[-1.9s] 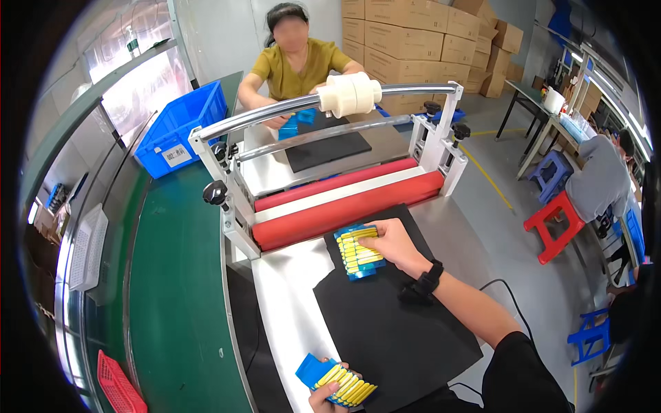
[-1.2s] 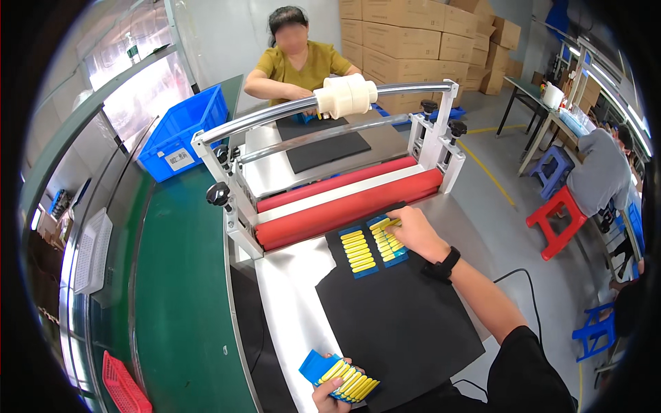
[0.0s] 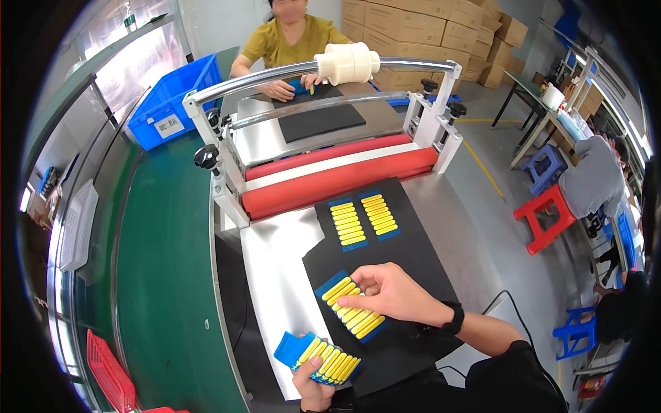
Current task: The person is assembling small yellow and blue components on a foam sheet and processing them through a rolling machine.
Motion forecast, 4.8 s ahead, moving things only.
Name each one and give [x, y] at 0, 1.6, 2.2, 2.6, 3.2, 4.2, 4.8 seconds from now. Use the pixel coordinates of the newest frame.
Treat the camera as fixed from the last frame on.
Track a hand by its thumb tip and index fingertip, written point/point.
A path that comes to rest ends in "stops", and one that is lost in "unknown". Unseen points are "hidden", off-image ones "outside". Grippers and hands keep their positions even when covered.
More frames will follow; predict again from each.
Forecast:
blue card with yellow strips: [351, 307] [343, 289] stops
blue card with yellow strips: hidden hidden hidden hidden [338, 334] [380, 277] [380, 277]
blue card with yellow strips: hidden hidden hidden hidden [343, 330] [407, 264] [411, 265]
blue card with yellow strips: hidden hidden hidden hidden hidden [409, 259] [434, 253]
left hand: [314, 359]/[312, 339] [316, 370]/[323, 352] [328, 365]/[328, 346] [329, 360]/[326, 343] [318, 358]/[309, 340] [306, 355]/[303, 332] [308, 354]/[306, 334]
right hand: [343, 306]/[347, 297] [392, 324]/[393, 305] [354, 349]/[355, 331] [345, 364]/[354, 348] [338, 348]/[340, 336] [404, 254]/[413, 251] [426, 254]/[432, 248]

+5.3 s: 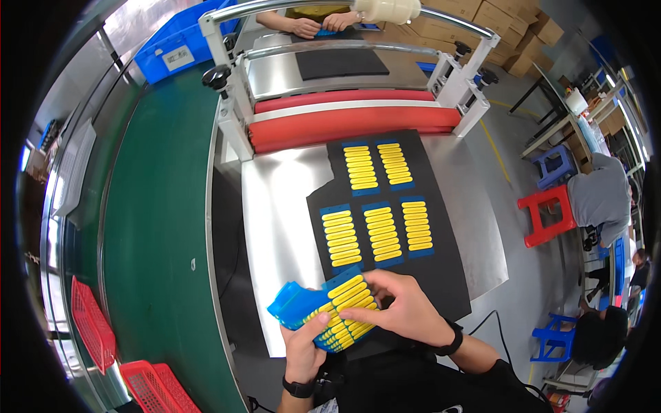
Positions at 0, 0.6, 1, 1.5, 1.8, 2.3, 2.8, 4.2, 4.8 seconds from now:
stack of blue cards with yellow strips: [325, 310] [314, 318] [287, 317] [289, 315] [291, 314] [295, 311] [295, 310] [309, 325] [299, 322]
blue card with yellow strips: hidden hidden [371, 305] [373, 303] [393, 300] [408, 297] stops
blue card with yellow strips: [352, 299] [357, 301] [376, 301] [380, 297] [404, 288] [422, 281] [449, 274] [455, 284] [455, 284]
left hand: [327, 315]/[313, 292] [315, 326]/[302, 295] [277, 322]/[274, 295] [276, 318]/[276, 294] [278, 319]/[276, 294] [282, 315]/[282, 290] [284, 316]/[278, 285] [308, 338]/[302, 312] [296, 337]/[305, 322]
right hand: [348, 313]/[357, 292] [350, 309]/[350, 291] [367, 303]/[371, 294] [371, 293]/[385, 288] [397, 284]/[410, 283] [417, 278]/[429, 279] [440, 272]/[460, 273] [478, 285]/[480, 282] [476, 284]/[479, 281]

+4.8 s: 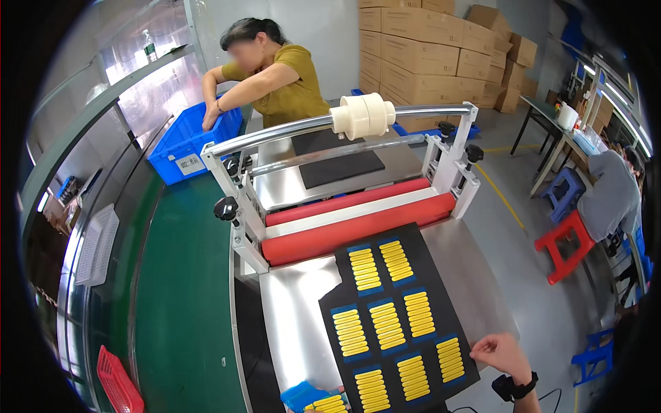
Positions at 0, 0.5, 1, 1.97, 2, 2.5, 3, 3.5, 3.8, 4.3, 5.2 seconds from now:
stack of blue cards with yellow strips: [317, 401] [314, 397] [311, 398] hidden hidden hidden hidden [314, 401] [312, 394] [327, 394] outside
black foam sheet with notched corner: [388, 322] [387, 324] [387, 325] [387, 325] [387, 325] [387, 325] [387, 325] [387, 325] [387, 325] [395, 314] [356, 278]
left hand: [314, 412]/[322, 400] [308, 405]/[316, 398] [307, 406]/[311, 388] unknown
right hand: [473, 355]/[478, 351] [467, 350]/[472, 348] [475, 332]/[478, 330] unknown

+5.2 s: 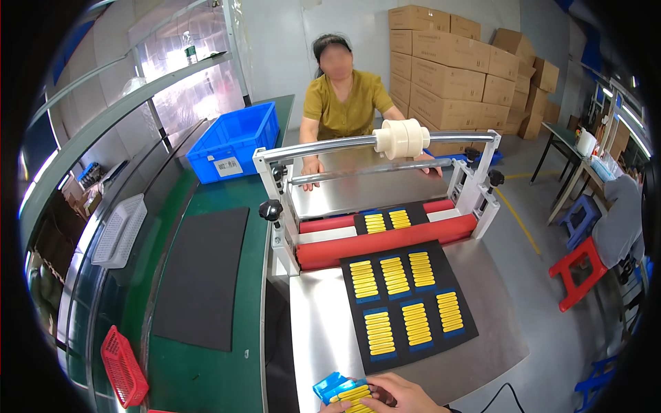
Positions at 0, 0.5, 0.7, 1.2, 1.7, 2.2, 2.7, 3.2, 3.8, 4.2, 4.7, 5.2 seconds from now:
stack of blue cards with yellow strips: [345, 393] [300, 412] outside outside [316, 411] [302, 403] [350, 371] [343, 368] [340, 377] [340, 378] [329, 373] [340, 367]
rectangular black foam sheet: [201, 277] [201, 277] [201, 277] [196, 276] [169, 281] [364, 333] [417, 324] [402, 315] stops
left hand: [342, 398]/[354, 386] [305, 409]/[315, 402] outside outside/[309, 410] outside/[339, 412] [303, 411]/[330, 404] [359, 367]/[355, 358] [353, 362]/[345, 353] [351, 375]/[357, 371] [338, 380]/[348, 373] [326, 376]/[333, 368] [338, 373]/[340, 363]
right hand: [369, 402]/[369, 381] [261, 376]/[267, 358] [197, 314]/[219, 294] [184, 289]/[204, 261] [200, 304]/[180, 243] [436, 363]/[419, 324] [467, 337]/[468, 308] [449, 326]/[452, 296] [432, 332]/[444, 294] [352, 378]/[353, 363] [333, 372]/[339, 359] [348, 354]/[353, 345]

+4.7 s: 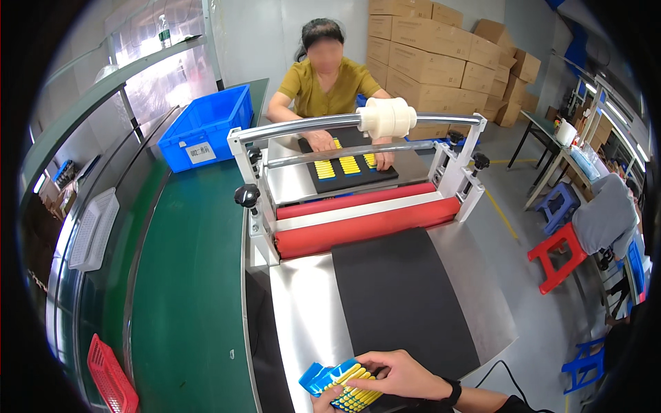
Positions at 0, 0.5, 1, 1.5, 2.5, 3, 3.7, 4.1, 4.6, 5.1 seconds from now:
stack of blue cards with yellow strips: [341, 383] [353, 375] [354, 378] [352, 384] [353, 380] [359, 379] [358, 370] [356, 369] [350, 377] [352, 376]
blue card with yellow strips: hidden hidden hidden [372, 277] [402, 258] stops
blue card with yellow strips: hidden hidden hidden [377, 274] [423, 253] stops
blue card with yellow strips: hidden hidden hidden hidden hidden hidden hidden hidden [370, 345] [380, 328]
blue card with yellow strips: hidden hidden hidden hidden hidden hidden hidden hidden [377, 340] [387, 322]
blue card with yellow strips: hidden hidden hidden hidden hidden hidden hidden hidden [383, 333] [392, 316]
left hand: [337, 385]/[341, 373] [349, 379]/[348, 367] [348, 379]/[346, 367] [354, 378]/[343, 367] [357, 375]/[343, 361] [358, 374]/[347, 359] [350, 380]/[347, 358] [354, 376]/[342, 357] [356, 374]/[341, 359] [358, 373]/[343, 358]
right hand: [352, 386]/[353, 367] [365, 362]/[368, 350] [366, 376]/[363, 366] [374, 268]/[373, 268] [418, 242]/[432, 242] [433, 238]/[448, 240] [376, 372]/[376, 357] [371, 370]/[372, 356] [381, 332]/[382, 329] [390, 312]/[391, 312]

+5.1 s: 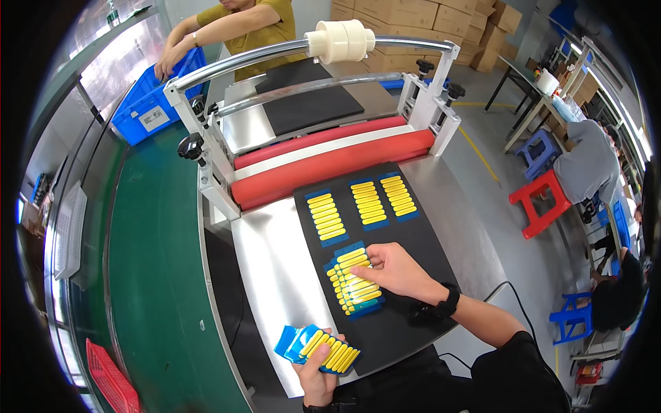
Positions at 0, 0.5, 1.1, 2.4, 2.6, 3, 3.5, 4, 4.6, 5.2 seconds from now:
stack of blue cards with yellow strips: [319, 349] [321, 347] [322, 346] [334, 354] [331, 358] [326, 361] [307, 360] [308, 359] [311, 357] [313, 357]
blue card with yellow strips: [355, 281] [382, 269] [396, 264] stops
blue card with yellow strips: [359, 274] [384, 261] [409, 252] [424, 249] stops
blue card with yellow strips: hidden hidden hidden hidden hidden hidden [375, 337] [389, 327] [407, 318] [410, 315]
blue card with yellow strips: hidden hidden hidden [353, 353] [355, 354] [364, 353] [382, 332] [400, 321] [418, 310] [445, 293]
left hand: [324, 345]/[307, 328] [327, 343]/[310, 325] [326, 342]/[310, 325] [341, 366]/[322, 337] [335, 366]/[319, 342] [336, 360]/[319, 344] [313, 353]/[299, 340] [313, 352]/[299, 339] stops
right hand: [354, 271]/[357, 269] [379, 253]/[394, 251] [407, 242]/[421, 238] [349, 368]/[352, 331] [349, 366]/[352, 336] [355, 357]/[353, 344] [373, 333]/[375, 324] [391, 319]/[402, 313] [412, 310]/[423, 301] [441, 296]/[458, 280]

